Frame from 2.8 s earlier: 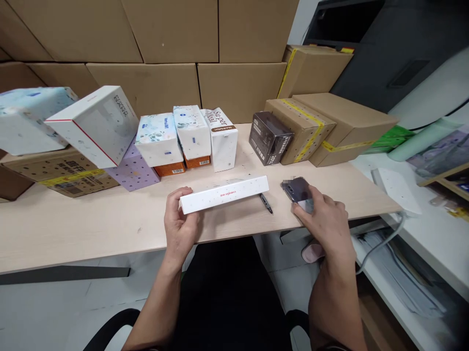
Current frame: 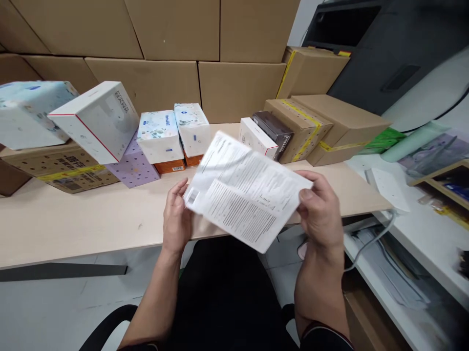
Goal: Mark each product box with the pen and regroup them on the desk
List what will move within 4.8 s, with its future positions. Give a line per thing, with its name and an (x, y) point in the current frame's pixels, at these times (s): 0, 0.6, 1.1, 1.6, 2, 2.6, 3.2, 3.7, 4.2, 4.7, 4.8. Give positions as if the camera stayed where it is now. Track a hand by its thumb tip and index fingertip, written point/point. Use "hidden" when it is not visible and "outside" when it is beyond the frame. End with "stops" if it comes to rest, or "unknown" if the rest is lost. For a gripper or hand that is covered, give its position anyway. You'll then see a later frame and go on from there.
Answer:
black pen: hidden hidden hidden hidden hidden hidden hidden (333, 186) (287, 178) (278, 179) (278, 179)
white and brown Super Meal box: (245, 191) (220, 192) (223, 181) (220, 184) (224, 189) (226, 185) (223, 191) stops
left hand: (180, 195)/(188, 182) (178, 194)/(182, 185) (188, 199)/(184, 186) (165, 207)/(176, 199) (162, 202)/(176, 197) (196, 201)/(188, 182) (194, 205)/(177, 177) (195, 204)/(181, 179) stops
right hand: (292, 187)/(287, 174) (247, 196)/(258, 170) (251, 204)/(263, 170) (249, 204)/(259, 175) (279, 214)/(263, 184) (260, 200)/(264, 198) (262, 192)/(264, 192) (305, 179)/(310, 181) (255, 170)/(256, 171) (251, 172)/(250, 173) (252, 171)/(250, 173)

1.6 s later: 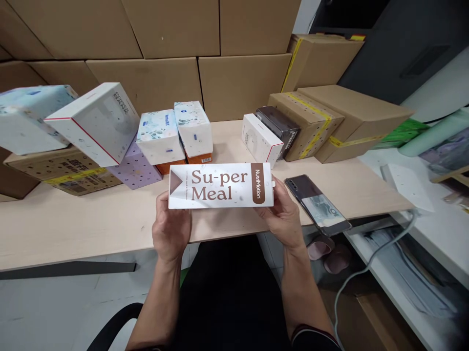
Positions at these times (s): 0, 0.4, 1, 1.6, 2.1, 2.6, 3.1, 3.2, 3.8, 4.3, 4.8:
smartphone in clear case: (317, 204) (317, 204) (317, 204) (317, 204) (317, 204) (317, 204) (317, 204) (317, 204) (317, 204) (317, 204) (304, 193)
black pen: hidden hidden hidden hidden (345, 187) (293, 179) (283, 179) (283, 179) (302, 186) (279, 190) (267, 192)
left hand: (163, 212)/(175, 203) (160, 206)/(176, 200) (197, 204)/(188, 183) (194, 208)/(177, 179) (195, 207)/(181, 181) (194, 206)/(182, 182) (195, 207)/(183, 183) (194, 207)/(182, 183) (194, 206)/(183, 182) (193, 203)/(180, 179) (193, 200)/(188, 180)
right hand: (252, 205)/(262, 175) (284, 218)/(267, 185) (264, 202)/(268, 200) (266, 192)/(268, 192) (313, 180)/(319, 181) (257, 170)/(258, 171) (253, 172)/(252, 173) (254, 172)/(253, 173) (273, 171)/(273, 172) (264, 196)/(263, 193) (291, 199)/(312, 187)

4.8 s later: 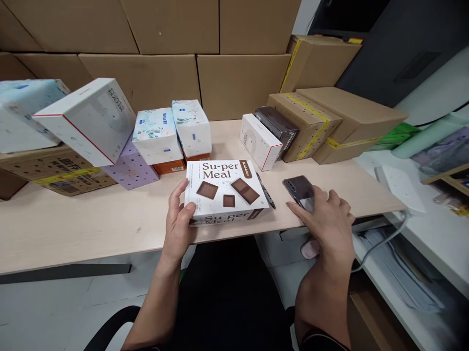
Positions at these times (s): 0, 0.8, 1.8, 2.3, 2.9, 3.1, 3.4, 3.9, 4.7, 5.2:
smartphone in clear case: (304, 195) (373, 208) (261, 185) (259, 180) (261, 183) (276, 184) (323, 176) (305, 185) (316, 196) (316, 196)
white and brown Super Meal box: (226, 190) (225, 191) (217, 190) (212, 189) (212, 189) (219, 189) (225, 189) (224, 189) (235, 210) (264, 98)
left hand: (192, 201)/(187, 181) (192, 201)/(188, 181) (193, 205)/(187, 185) (192, 205)/(186, 186) (192, 205)/(188, 185) (192, 204)/(187, 185) (192, 203)/(186, 185) (191, 208)/(180, 184) (194, 237)/(171, 192) (195, 218)/(179, 192)
right hand: (290, 200)/(311, 188) (386, 210)/(339, 182) (275, 179)/(230, 183) (265, 180)/(225, 184) (269, 177)/(228, 182) (290, 176)/(249, 179) (318, 189)/(320, 172) (301, 195)/(311, 179) (274, 216)/(269, 177) (281, 123)/(312, 95)

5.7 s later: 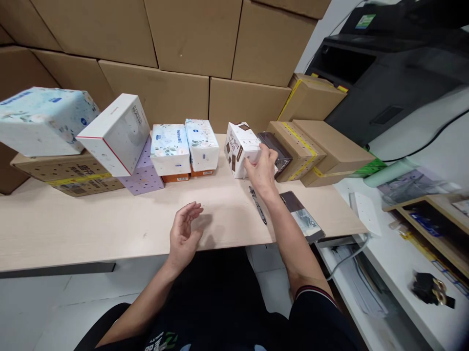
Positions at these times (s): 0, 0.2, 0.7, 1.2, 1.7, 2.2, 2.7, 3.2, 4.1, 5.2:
black pen: (257, 205) (257, 205) (257, 205) (257, 205) (257, 205) (257, 205) (257, 205) hidden hidden (269, 202)
blue floral tissue pack: (202, 144) (202, 144) (207, 144) (225, 215) (222, 213) (222, 208) (223, 201) (225, 205) (225, 209) (227, 213)
left hand: (202, 225)/(194, 205) (203, 225)/(198, 206) (200, 223)/(195, 206) (201, 214)/(199, 198) (207, 216)/(194, 195) (208, 220)/(195, 198) (198, 217)/(191, 197) (198, 222)/(197, 208) (206, 233)/(193, 217) (244, 228)/(240, 215)
right hand: (246, 160)/(257, 144) (219, 155)/(228, 137) (211, 148)/(216, 139) (249, 200)/(241, 202) (255, 202)/(245, 196) (239, 217)/(244, 196) (254, 208)/(249, 197) (257, 213)/(254, 203) (256, 220)/(259, 215) (261, 199)/(255, 196)

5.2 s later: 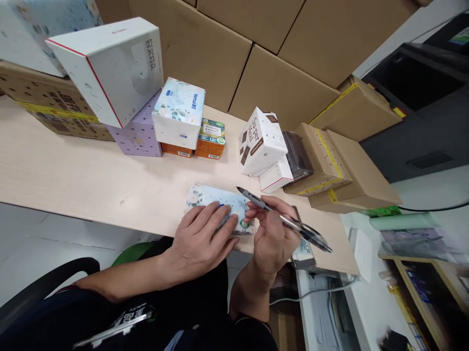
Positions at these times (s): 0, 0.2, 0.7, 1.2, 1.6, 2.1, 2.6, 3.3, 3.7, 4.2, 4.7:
smartphone in clear case: (303, 249) (303, 249) (303, 249) (303, 249) (303, 249) (303, 249) (293, 230) (320, 247) (247, 251) (233, 247) (230, 245)
black pen: (284, 219) (274, 214) (270, 215) (271, 216) (284, 224) (253, 213) (239, 221) stops
blue floral tissue pack: (221, 208) (220, 206) (219, 206) (219, 206) (221, 207) (223, 191) (223, 193) (224, 193) (225, 192) (219, 186) (217, 185)
left hand: (235, 232)/(236, 216) (234, 229)/(235, 216) (234, 228)/(233, 217) (233, 227)/(233, 217) (230, 227)/(233, 219) (229, 214)/(235, 213) (208, 215)/(219, 213) (209, 213)/(219, 207) (209, 214)/(219, 206) (212, 221)/(217, 206) (211, 220)/(217, 205)
right hand: (268, 208)/(262, 202) (251, 202)/(250, 205) (248, 204)/(245, 207) (249, 204)/(245, 207) (276, 214)/(276, 207) (256, 218)/(248, 201) (284, 235)/(306, 226) (315, 260)/(315, 236) (270, 232)/(231, 227) (258, 227)/(212, 225) (258, 227)/(204, 230)

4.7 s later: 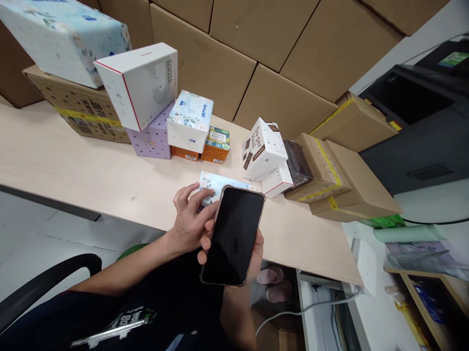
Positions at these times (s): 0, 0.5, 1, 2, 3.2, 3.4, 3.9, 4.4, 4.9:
smartphone in clear case: (232, 236) (233, 234) (294, 252) (299, 251) stops
blue floral tissue pack: (221, 187) (219, 187) (227, 196) (226, 196) (230, 142) (224, 140) (225, 150) stops
small orange and green box: (216, 145) (216, 145) (216, 145) (216, 145) (216, 145) (216, 145) (214, 151) (207, 182) (217, 200)
left hand: (215, 218)/(221, 204) (214, 215)/(221, 204) (213, 212)/(223, 204) (212, 211)/(221, 203) (208, 212)/(210, 194) (208, 213)/(211, 196) (208, 214)/(213, 197) (202, 207)/(199, 185) (197, 200)/(207, 184)
right hand: (259, 225)/(209, 225) (257, 221)/(215, 220) (296, 252)/(296, 234) (244, 225)/(254, 192) (233, 147)/(248, 147) (227, 152)/(238, 140) (213, 159)/(213, 126) (211, 201)/(209, 163) (209, 220)/(226, 195)

